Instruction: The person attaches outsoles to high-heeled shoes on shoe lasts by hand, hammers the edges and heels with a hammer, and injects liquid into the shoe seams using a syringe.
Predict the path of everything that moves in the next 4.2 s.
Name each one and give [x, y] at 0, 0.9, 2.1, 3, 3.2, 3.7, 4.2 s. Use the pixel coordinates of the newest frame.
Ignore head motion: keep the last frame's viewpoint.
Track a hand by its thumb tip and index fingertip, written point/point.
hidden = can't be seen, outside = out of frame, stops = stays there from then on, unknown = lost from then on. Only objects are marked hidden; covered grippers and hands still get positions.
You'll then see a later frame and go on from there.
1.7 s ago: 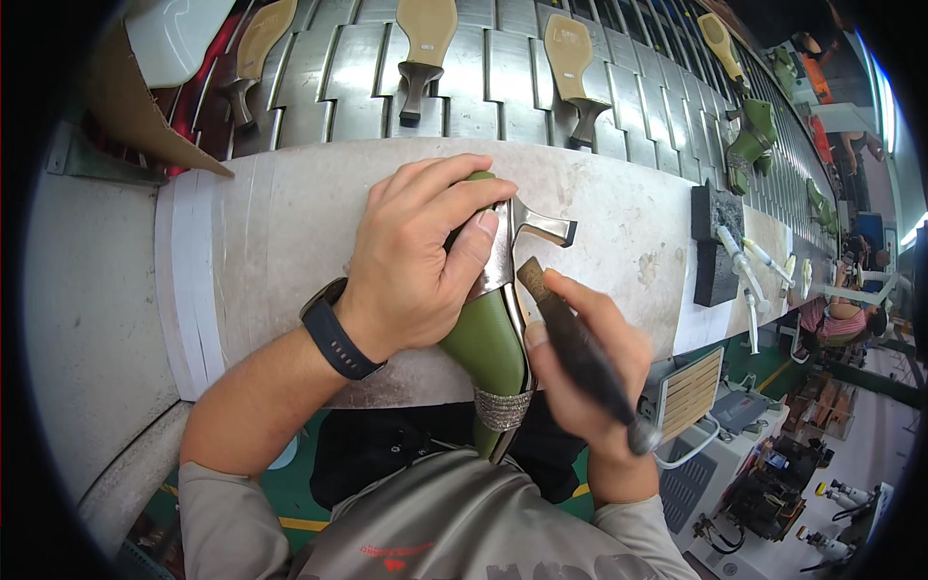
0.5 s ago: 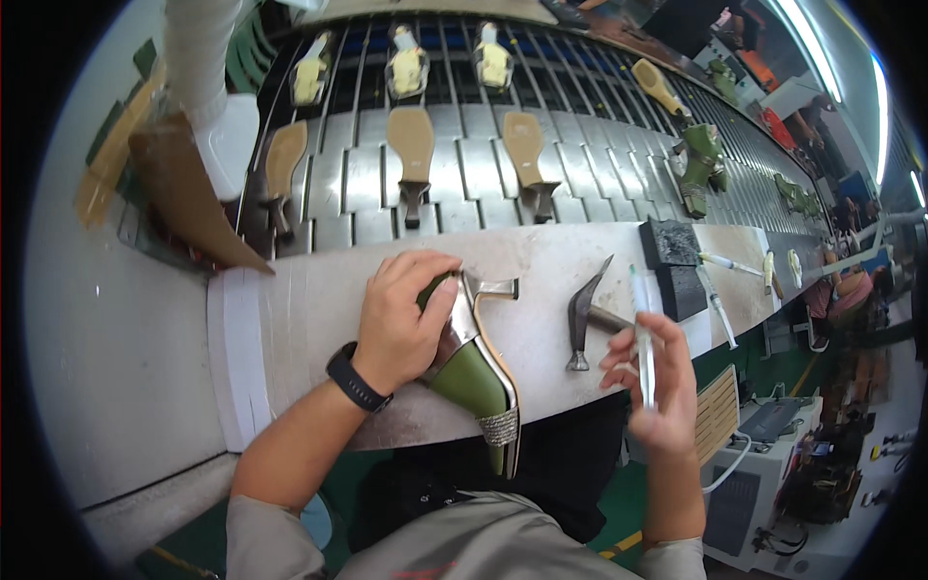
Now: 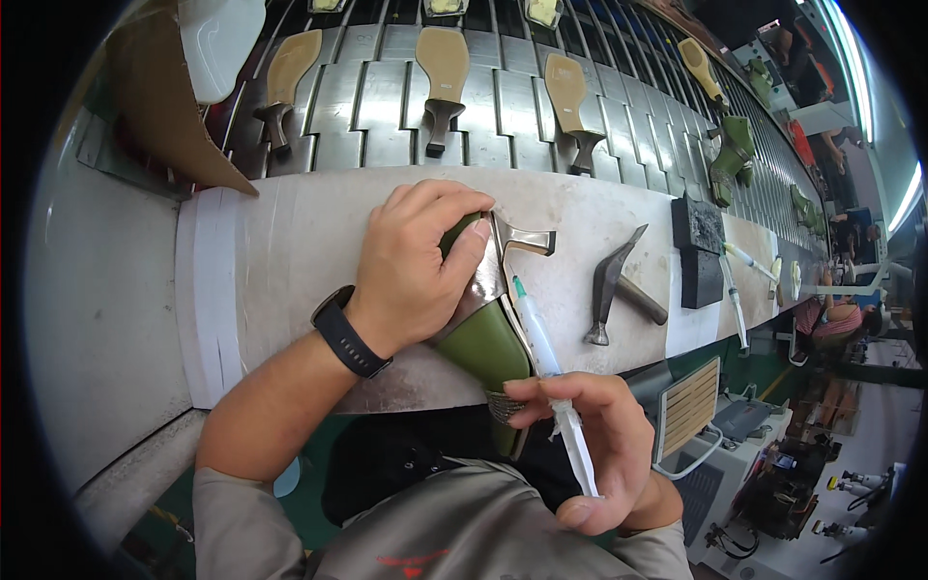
green high-heeled shoe on last: [486, 333] hidden [456, 336] [460, 340] [455, 331] [232, 304] [130, 240]
syringe with green tip: [552, 380] [551, 383] [718, 286] [711, 272] stops
right hand: [543, 513]/[546, 375] [603, 485]/[554, 375] [753, 284]/[719, 259] [466, 390]/[487, 281] [468, 377]/[490, 284] [541, 307]/[567, 260] [480, 135]/[453, 100]

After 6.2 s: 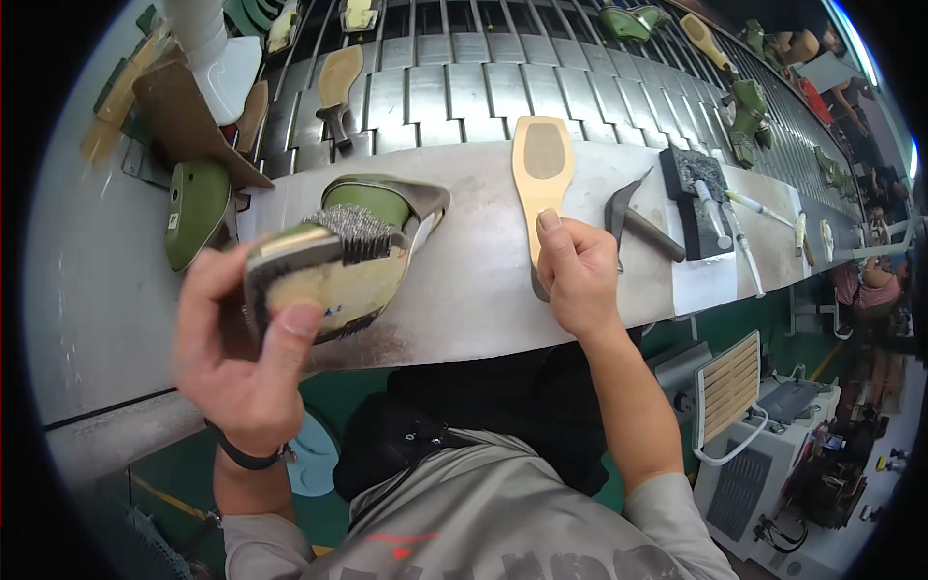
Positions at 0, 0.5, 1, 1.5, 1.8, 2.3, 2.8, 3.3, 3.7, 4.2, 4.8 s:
green high-heeled shoe on last: [348, 261] [307, 162] [414, 194] [419, 203] [426, 237] [409, 248] [429, 308] [433, 337] [478, 335] [501, 305] [487, 296]
tan outsole with heel: [542, 188] [557, 241] [539, 362] [599, 356] [601, 328] [494, 342] [483, 372] [498, 394] [550, 375] [594, 290] [586, 289]
left hand: [312, 288]/[280, 234] [206, 90]/[271, 52] [357, 80]/[416, 78] [331, 79]/[431, 68] [335, 89]/[437, 71] [313, 279]/[490, 152] [477, 485]/[518, 243] [488, 428]/[538, 253] [526, 422]/[579, 238] [569, 155]/[618, 133] [546, 305]/[590, 132]
right hand: [533, 211]/[551, 267] [578, 325]/[583, 318] [509, 406]/[494, 399] [577, 383]/[542, 359] [580, 359]/[540, 344] [481, 392]/[447, 372] [475, 423]/[448, 417] [490, 425]/[463, 433] [545, 410]/[497, 377] [621, 277]/[547, 268] [596, 288]/[540, 280]

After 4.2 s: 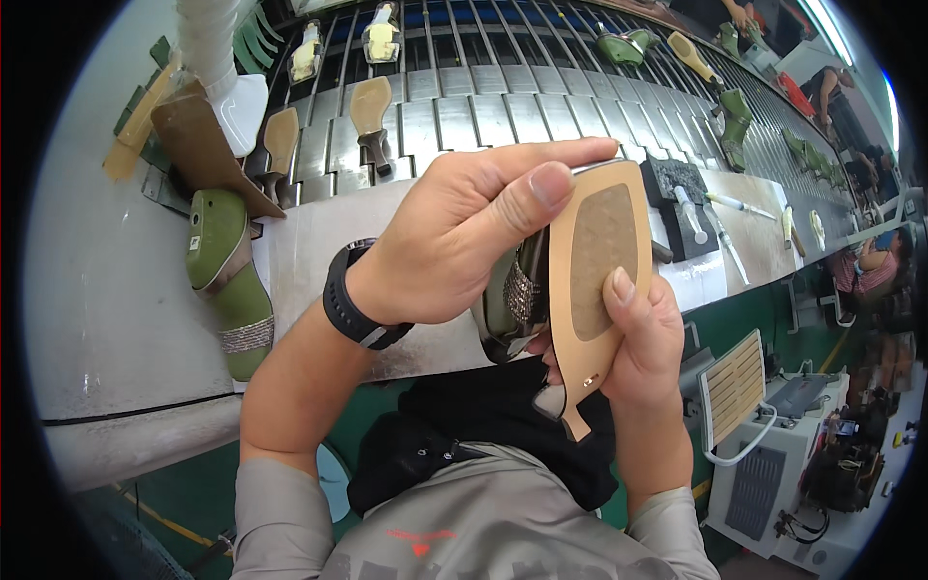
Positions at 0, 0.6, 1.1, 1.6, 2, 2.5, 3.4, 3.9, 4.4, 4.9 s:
green high-heeled shoe on last: [519, 290] [507, 281] [453, 334] [432, 326] [445, 259] [465, 274] [551, 307] [478, 309] [459, 296] [454, 300]
tan outsole with heel: [594, 283] [587, 279] [450, 394] [391, 379] [433, 282] [513, 239] [575, 278] [508, 321] [486, 317] [478, 322]
left hand: [565, 167]/[603, 150] [556, 276]/[581, 151] [417, 342]/[401, 305] [389, 302]/[357, 264] [407, 106]/[445, 122] [509, 92]/[533, 82] [407, 195]/[465, 219] [475, 174]/[501, 209] [431, 153]/[509, 212] [431, 160]/[504, 214]
right hand: [614, 263]/[554, 264] [595, 272]/[549, 273] [479, 413]/[489, 413] [431, 407]/[449, 402] [475, 294]/[487, 331] [534, 262]/[497, 286] [655, 279]/[631, 265] [523, 293]/[538, 224] [518, 273]/[497, 240] [507, 269]/[486, 237]

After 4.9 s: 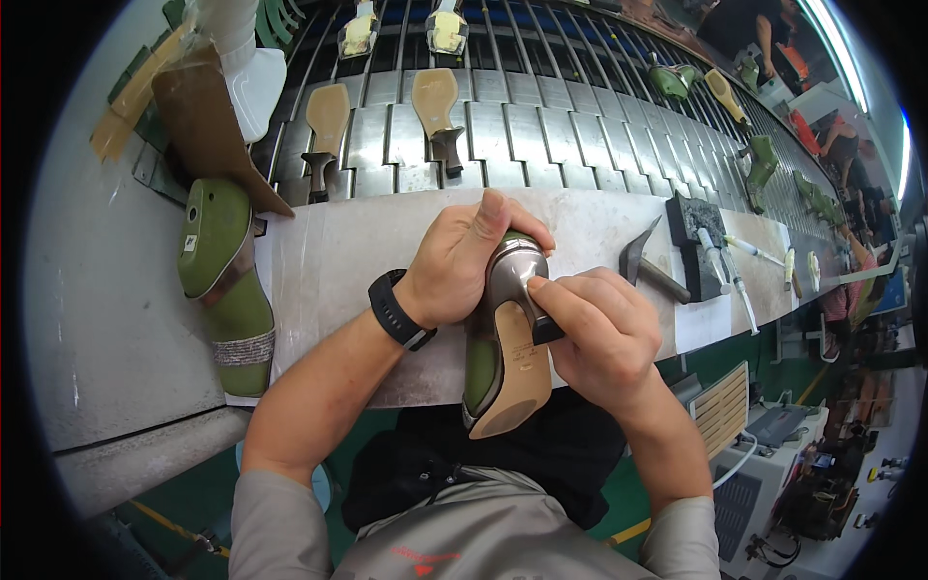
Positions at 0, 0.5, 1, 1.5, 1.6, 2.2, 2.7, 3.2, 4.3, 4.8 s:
green high-heeled shoe on last: [493, 336] [486, 326] [534, 350] [578, 330] [570, 335] [570, 338] [568, 339] [567, 337] [560, 315] [558, 315]
tan outsole with heel: [518, 362] [499, 345] [557, 375] [607, 339] [604, 335] [606, 340] [603, 345] [603, 341] [553, 352] [556, 361]
left hand: [490, 182]/[546, 246] [486, 193]/[511, 213] [554, 203]/[557, 230] [628, 210]/[609, 223] [631, 212]/[609, 226] [635, 217]/[611, 230] [636, 217]/[610, 226] [633, 213]/[606, 221] [547, 388]/[551, 320] [543, 393]/[555, 329]
right hand: [549, 306]/[538, 275] [554, 250]/[557, 246] [560, 274]/[580, 274] [621, 271]/[614, 259] [616, 271]/[606, 265] [594, 279]/[594, 272] [593, 285]/[592, 273] [599, 294]/[598, 256] [568, 356]/[579, 297] [579, 348]/[580, 301]

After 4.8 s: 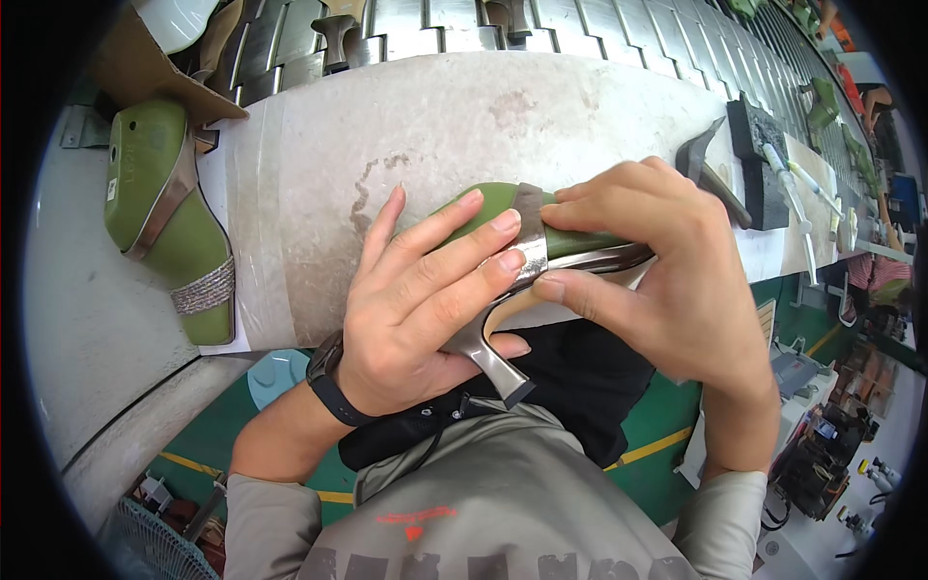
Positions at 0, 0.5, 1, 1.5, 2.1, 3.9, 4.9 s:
cobbler's hammer: [702, 165] [702, 165] [674, 187] [727, 313] [718, 264] [741, 211] [620, 377]
green high-heeled shoe on last: [534, 225] [543, 208] [585, 207] [589, 208] [603, 202] [597, 202] [597, 214]
tan outsole with heel: [529, 297] [586, 260] [619, 218] [630, 210] [635, 193] [630, 218] [616, 231]
left hand: [514, 339]/[525, 249] [546, 343]/[535, 228] [587, 257]/[618, 136] [580, 261]/[624, 136] [578, 263]/[657, 137] [571, 272]/[641, 122] [565, 287]/[640, 136]
right hand: [568, 278]/[570, 204] [587, 232]/[589, 158] [699, 205]/[690, 154] [693, 302]/[703, 295] [736, 270]/[687, 224] [711, 207]/[694, 172] [556, 354]/[592, 295]

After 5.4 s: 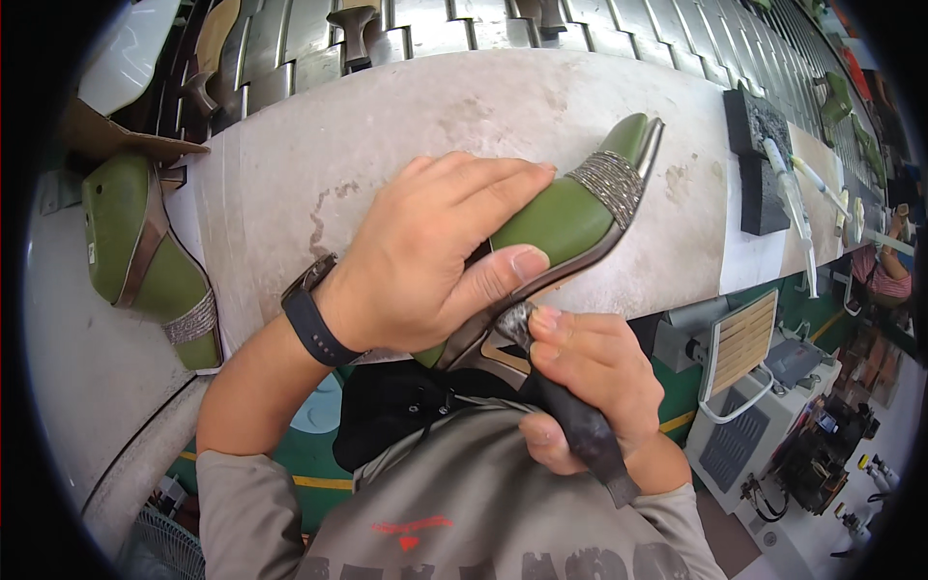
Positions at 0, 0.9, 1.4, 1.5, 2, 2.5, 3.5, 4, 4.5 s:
cobbler's hammer: [570, 406] [754, 363] [718, 174] [717, 190] [799, 565] hidden [664, 376] [584, 514] [641, 414]
green high-heeled shoe on last: [539, 232] [577, 227] [578, 226] [585, 200] [711, 369] [583, 411] [442, 245] [446, 243] [449, 231]
tan outsole with heel: [568, 278] [597, 258] [614, 233] [650, 187] [754, 381] [669, 501] [517, 245] [518, 242] [521, 232]
left hand: [530, 256]/[547, 165] [589, 269]/[597, 129] [581, 263]/[608, 120] [601, 271]/[627, 63] [734, 392]/[886, 255] [674, 435]/[791, 429] [485, 336]/[493, 312] [493, 339]/[490, 309] [524, 344]/[491, 303]
right hand: [514, 403]/[546, 341] [730, 358]/[739, 294] [698, 123]/[680, 123] [700, 135]/[678, 132] outside/[799, 526] unknown

